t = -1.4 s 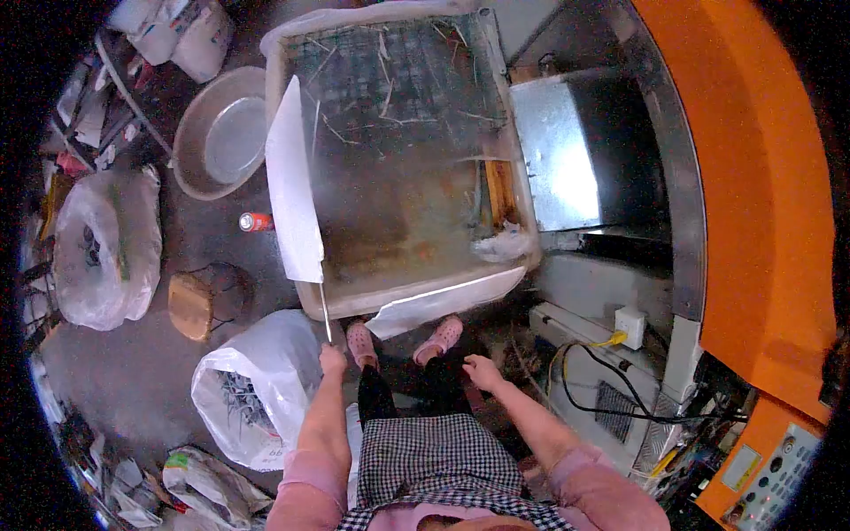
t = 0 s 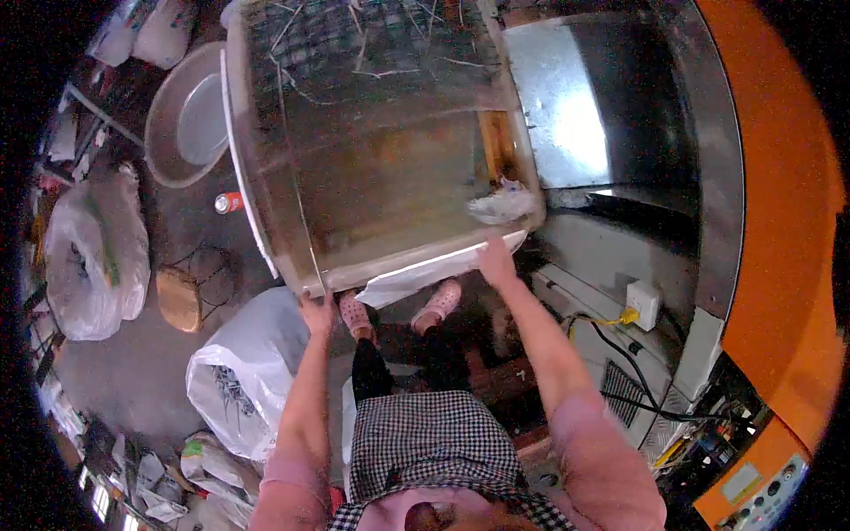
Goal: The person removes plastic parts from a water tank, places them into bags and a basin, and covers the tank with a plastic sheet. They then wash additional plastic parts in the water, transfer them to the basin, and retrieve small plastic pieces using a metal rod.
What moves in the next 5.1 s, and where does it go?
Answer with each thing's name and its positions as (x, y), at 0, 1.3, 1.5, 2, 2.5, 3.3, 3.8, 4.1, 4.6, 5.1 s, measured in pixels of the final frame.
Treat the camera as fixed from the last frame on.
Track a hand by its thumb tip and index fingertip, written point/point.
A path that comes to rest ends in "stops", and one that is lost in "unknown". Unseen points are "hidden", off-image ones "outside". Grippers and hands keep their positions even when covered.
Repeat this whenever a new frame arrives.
grey plastic ring part with handle: hidden (417, 147) (411, 152) (403, 163) (371, 203) (368, 223) (386, 221) (389, 225) (376, 236) (376, 233)
left hand: (331, 293)/(303, 289) (384, 296)/(367, 283) (376, 294)/(359, 281) (367, 283)/(349, 271) (386, 233)/(386, 233) (355, 240)/(350, 209) (372, 277)/(379, 248) (344, 281)/(342, 252) (392, 275)/(374, 247) (388, 260)/(371, 240)
right hand: (479, 255)/(483, 236) (425, 165)/(425, 143) (408, 152)/(411, 136) (403, 180)/(404, 174) (380, 225)/(376, 217) (379, 253)/(393, 207) (402, 260)/(404, 220) (407, 257)/(410, 215) (401, 239)/(395, 228) (397, 239)/(397, 231)

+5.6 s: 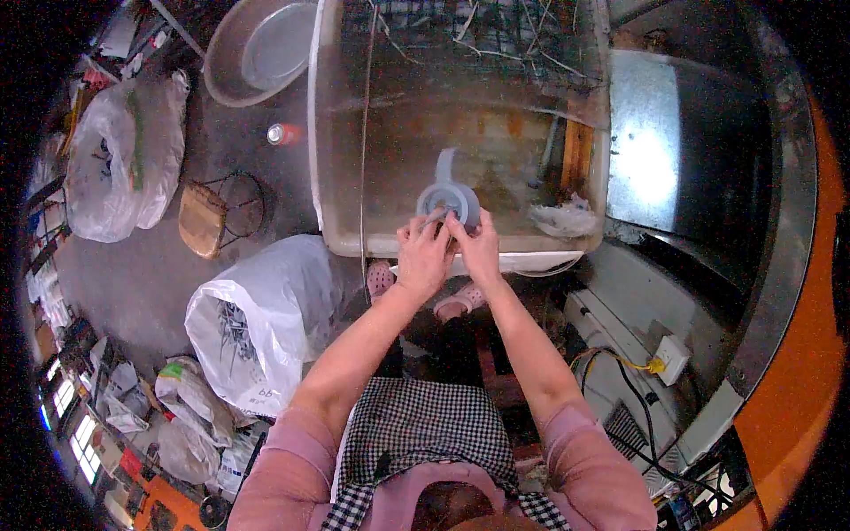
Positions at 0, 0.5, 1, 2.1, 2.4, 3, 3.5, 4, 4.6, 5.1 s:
grey plastic ring part with handle: (448, 207) (445, 214) (472, 227) (452, 106) hidden hidden hidden hidden hidden hidden
small grey plastic sprue: hidden hidden hidden (418, 161) (418, 161) (418, 161) (444, 148) (324, 283) (248, 409) hidden
left hand: (453, 250)/(452, 215) (447, 259)/(447, 234) (397, 241)/(409, 244) (415, 275)/(418, 270) (416, 268)/(418, 260) (423, 280)/(422, 272) (354, 376)/(352, 368) (234, 447)/(235, 442) (323, 520)/(319, 517) (244, 494)/(240, 490)
right hand: (451, 220)/(464, 213) (450, 229)/(465, 210) (477, 242)/(492, 214) (440, 112)/(458, 101) (438, 85)/(449, 81) (407, 152)/(419, 134) (449, 158)/(434, 140) (302, 300)/(297, 282) (254, 427)/(236, 403) (246, 312)/(235, 275)

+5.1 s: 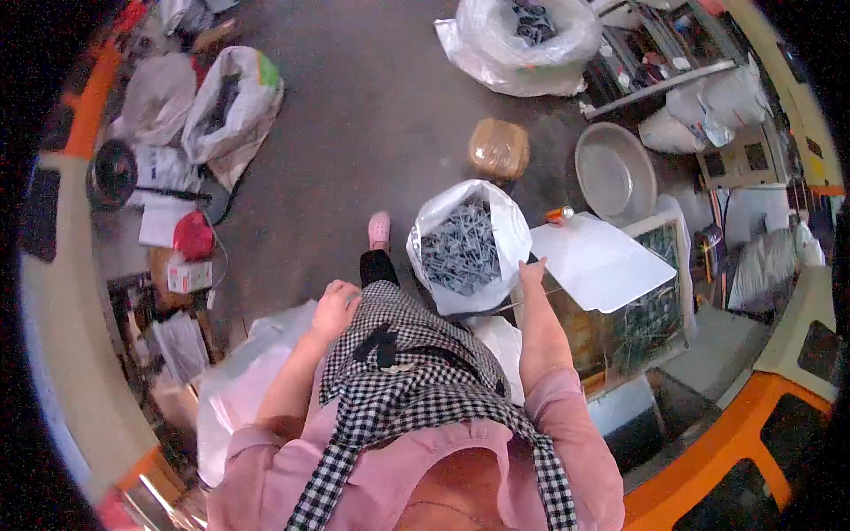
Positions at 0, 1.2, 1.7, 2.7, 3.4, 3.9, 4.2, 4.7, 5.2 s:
large white plastic board: (598, 262) (598, 262) (598, 262) (598, 262) (592, 272) (660, 252) (645, 255) (631, 267) (631, 267)
left hand: (357, 300)/(354, 291) (265, 110)/(265, 113) outside (585, 11)/(584, 11) (673, 91)/(672, 92) (732, 160)/(729, 159) (741, 167)/(739, 166) (739, 187)/(737, 188) (745, 244)/(743, 245)
right hand: (518, 262)/(547, 257) (432, 240)/(437, 245) (474, 217)/(478, 227) (539, 167)/(535, 172) (611, 204)/(608, 210) (731, 208)/(725, 213) (723, 209)/(719, 218) (724, 211)/(720, 214) (753, 240)/(749, 239)

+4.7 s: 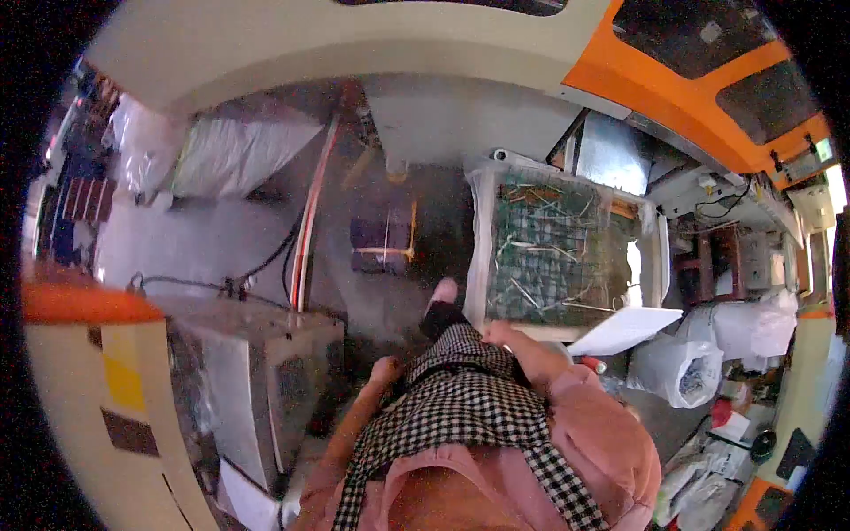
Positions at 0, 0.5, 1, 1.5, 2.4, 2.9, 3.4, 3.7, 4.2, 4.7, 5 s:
translucent white sheet: (479, 246) (479, 246) (479, 246) (479, 246) (496, 270) (515, 271) (530, 276) (531, 273) (530, 264) stops
green wire mesh: (542, 252) (542, 252) (542, 252) (542, 252) (542, 252) (542, 241) (555, 253) stops
left hand: (402, 365)/(399, 362) (433, 264)/(422, 259) (484, 182)/(484, 185) (464, 185)/(462, 187) (478, 240)/(490, 251) (503, 251)/(513, 257) (525, 252)/(530, 253) (528, 252)/(532, 254) (499, 267)/(514, 272) (510, 264)/(510, 264) (519, 258)/(518, 260)
right hand: (481, 342)/(487, 338) (524, 303)/(523, 306) (488, 264)/(485, 268) (448, 274)/(445, 272) (479, 307)/(490, 311) (499, 312)/(511, 312) (503, 292)/(509, 292) (502, 287)/(514, 282) (503, 291)/(509, 292) (501, 280)/(510, 280) (506, 278)/(514, 278)

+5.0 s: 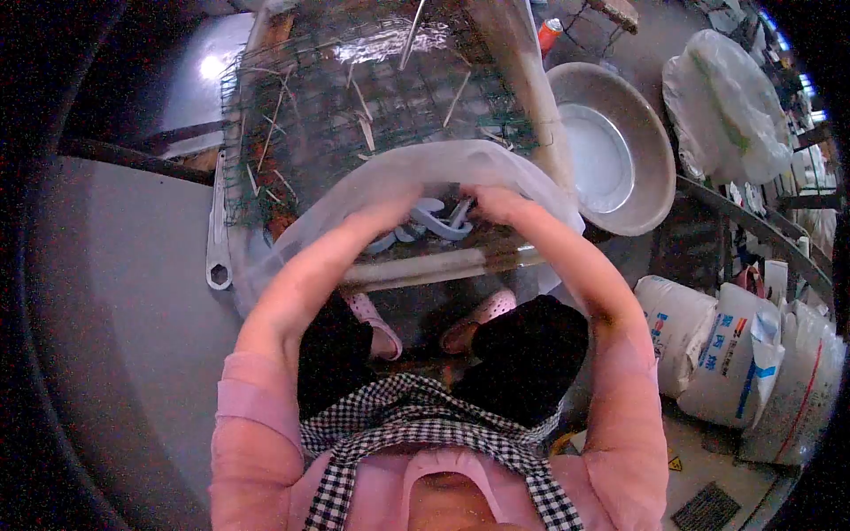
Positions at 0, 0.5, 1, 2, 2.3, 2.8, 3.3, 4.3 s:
bunch of grey plastic ring parts: (442, 219) (443, 215) (446, 211) (502, 124) (542, 124) (632, 126) (659, 162) (599, 150)
grey plastic ring parts with handles: (392, 236) (379, 230) (366, 230) (399, 188) (435, 170) (523, 138) (605, 141) (577, 136)
left hand: (419, 188)/(420, 188) (400, 183)/(407, 171) (374, 192)/(382, 163) (347, 153)/(346, 167) (381, 148)/(378, 155) (458, 108)/(458, 112) (559, 103)/(551, 112) (412, 211)/(389, 202)
right hand: (467, 209)/(463, 188) (458, 215)/(466, 196) (443, 207)/(455, 186) (527, 117)/(509, 110) (554, 115)/(541, 111) (626, 128)/(609, 116) (656, 153)/(647, 145) (475, 203)/(500, 184)

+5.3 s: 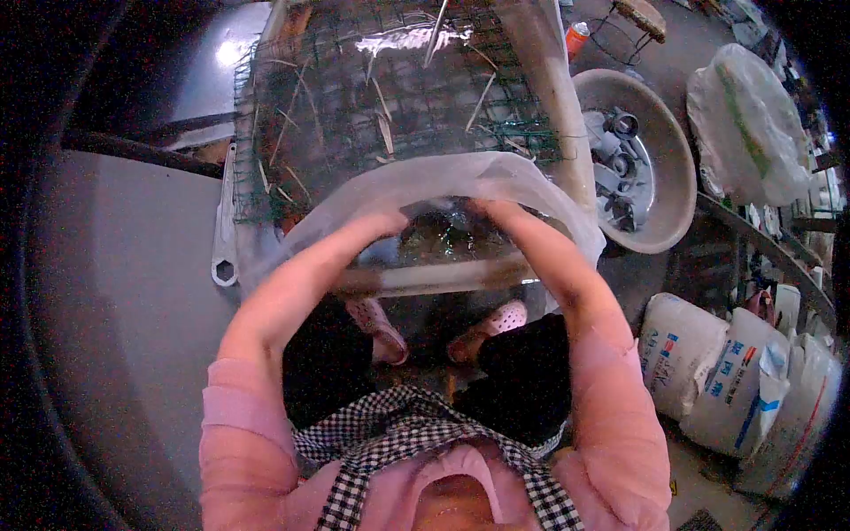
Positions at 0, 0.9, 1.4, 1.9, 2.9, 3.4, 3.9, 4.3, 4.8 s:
bunch of grey plastic ring parts: (458, 207) (465, 202) (523, 179) (597, 132) (619, 158) stops
grey plastic ring parts with handles: hidden hidden (460, 228) (460, 228) (441, 233) (433, 224) (420, 224) (413, 233) (461, 262)
grey plastic ring part with handle: hidden hidden hidden hidden hidden (507, 216) (534, 233) (531, 235) (582, 221)
left hand: (402, 225)/(400, 207) (429, 286)/(451, 258) (431, 214)/(445, 189) (453, 213)/(455, 194) (437, 226)/(423, 219) (437, 197)/(440, 187) (421, 188)/(423, 189) (399, 196)/(412, 208) (450, 223)/(495, 223)
right hand: (463, 212)/(467, 186) (513, 200)/(518, 184) (577, 171)/(569, 167) (637, 159)/(621, 150) (496, 206)/(507, 200) (508, 208)/(515, 211) (540, 228)/(540, 228) (535, 262)/(548, 247) (587, 264)/(591, 254)

